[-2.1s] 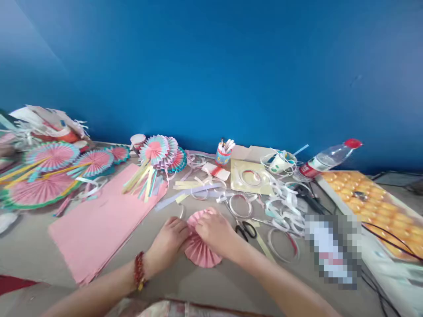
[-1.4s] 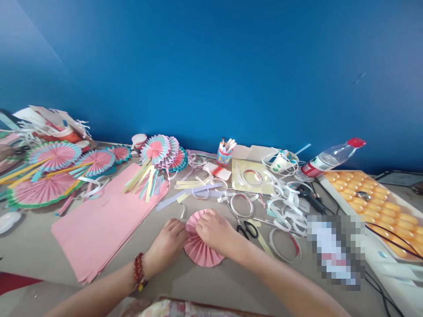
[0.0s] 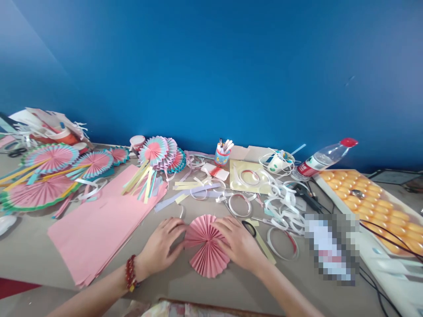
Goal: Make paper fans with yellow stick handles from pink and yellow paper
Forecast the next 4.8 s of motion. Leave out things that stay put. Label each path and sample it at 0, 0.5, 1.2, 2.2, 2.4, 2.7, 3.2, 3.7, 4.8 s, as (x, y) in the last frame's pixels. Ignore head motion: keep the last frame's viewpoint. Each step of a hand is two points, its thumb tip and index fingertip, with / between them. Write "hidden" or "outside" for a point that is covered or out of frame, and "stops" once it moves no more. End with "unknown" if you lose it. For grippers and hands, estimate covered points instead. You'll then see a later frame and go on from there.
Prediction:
pink pleated paper fan with yellow and lilac rim: (208, 242) (210, 243) (213, 243) (213, 244) (212, 245) (212, 244) (213, 241) (202, 232) (184, 203)
left hand: (183, 241)/(190, 230) (199, 245)/(207, 241) (192, 237)/(203, 234) (194, 236)/(199, 235) (194, 236)/(199, 236) (194, 236)/(199, 235) (196, 235)/(203, 229) (194, 224)/(198, 217) (176, 195)/(178, 185)
right hand: (217, 238)/(211, 227) (226, 242)/(221, 223) (246, 250)/(236, 244) (240, 246)/(232, 243) (236, 243)/(231, 244) (240, 244)/(234, 245) (240, 238)/(236, 241) (199, 200)/(200, 199) (246, 214)/(242, 217)

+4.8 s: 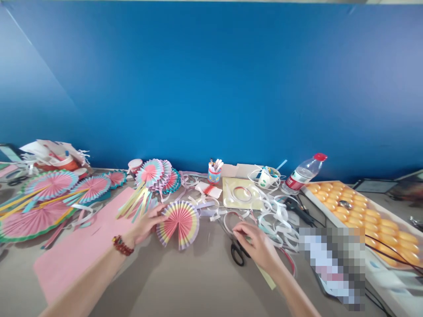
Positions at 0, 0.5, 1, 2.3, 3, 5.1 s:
pink pleated paper fan with yellow and lilac rim: (178, 223) (172, 214) stops
left hand: (170, 215)/(172, 205) (163, 205)/(163, 194) (192, 221)/(198, 217) (240, 207)/(240, 200) (239, 207)/(240, 201) unknown
right hand: (237, 231)/(235, 235) (243, 235)/(239, 236) (254, 208)/(247, 201) (255, 208)/(254, 209) (247, 208)/(246, 208) (242, 208)/(243, 203)

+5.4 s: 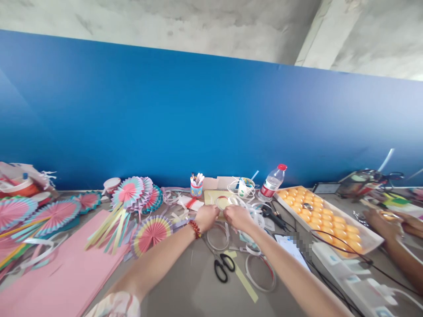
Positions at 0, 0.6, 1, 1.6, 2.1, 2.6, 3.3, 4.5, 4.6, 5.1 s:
yellow paper sheet: hidden (223, 208) (235, 198) (179, 294) (131, 239) (179, 302) (186, 297) (188, 293) stops
left hand: (219, 218)/(218, 212) (218, 221)/(218, 216) (201, 214)/(207, 208) outside (97, 283)/(103, 265) outside (159, 310)/(164, 275) outside/(187, 306) outside/(186, 304) outside/(186, 304)
right hand: (224, 219)/(226, 216) (235, 217)/(234, 220) (254, 224)/(249, 222) outside (194, 284)/(190, 259) (223, 273)/(207, 248) (210, 293)/(206, 294) (208, 282)/(200, 272) stops

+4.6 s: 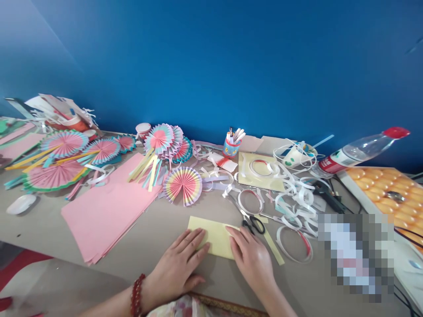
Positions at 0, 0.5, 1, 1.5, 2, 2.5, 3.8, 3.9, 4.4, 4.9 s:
left hand: (203, 278)/(211, 246) (203, 276)/(210, 245) (203, 275)/(210, 245) (202, 271)/(210, 244) (204, 272)/(210, 244) (205, 280)/(211, 244) (206, 297)/(220, 253) (202, 294)/(216, 253) (177, 278)/(189, 246) (175, 286)/(188, 247)
right hand: (235, 237)/(227, 228) (234, 237)/(227, 228) (235, 238)/(227, 228) (239, 241)/(231, 231) (242, 241)/(232, 231) (245, 240)/(235, 230) (229, 269)/(220, 258) (229, 270)/(220, 259) (239, 272)/(227, 260) (273, 258)/(262, 249)

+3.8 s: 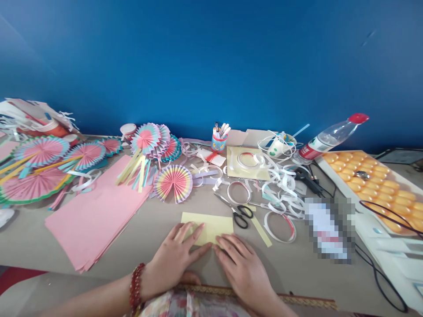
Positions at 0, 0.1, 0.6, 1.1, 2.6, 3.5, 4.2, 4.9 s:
yellow paper sheet: (207, 229) (207, 229) (205, 231) (207, 231) (199, 222) (198, 220) (198, 220) (194, 222)
small utility knife: (261, 206) (261, 206) (261, 206) (261, 206) (239, 214) (229, 216) (229, 223) (232, 235)
left hand: (202, 285)/(213, 243) (198, 284)/(209, 244) (173, 272)/(182, 241) (172, 280)/(182, 242) (200, 238)/(205, 212) (198, 233)/(204, 213) (198, 232)/(205, 213) (204, 265)/(218, 235)
right hand: (221, 256)/(212, 248) (222, 257)/(213, 249) (231, 258)/(219, 249) (260, 241)/(251, 234) (241, 219)/(237, 215) (239, 225)/(233, 217) (238, 230)/(230, 221) (244, 241)/(230, 232)

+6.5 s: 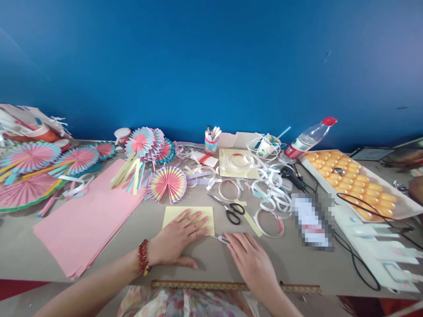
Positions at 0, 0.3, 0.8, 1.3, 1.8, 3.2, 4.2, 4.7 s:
small utility knife: (224, 240) (223, 240) (222, 240) (220, 240) (219, 241) (206, 239) (196, 240) (187, 240)
left hand: (198, 269)/(212, 230) (199, 269)/(211, 229) (198, 268)/(211, 229) (198, 267)/(210, 228) (198, 270)/(211, 228) (187, 237)/(201, 215) (187, 232)/(201, 215) (188, 233)/(201, 215)
right hand: (234, 244)/(225, 236) (234, 245)/(226, 239) (236, 246)/(224, 237) (234, 247)/(222, 239) (231, 247)/(219, 239) (219, 247)/(207, 238) (206, 248)/(196, 240) (198, 248)/(189, 241)

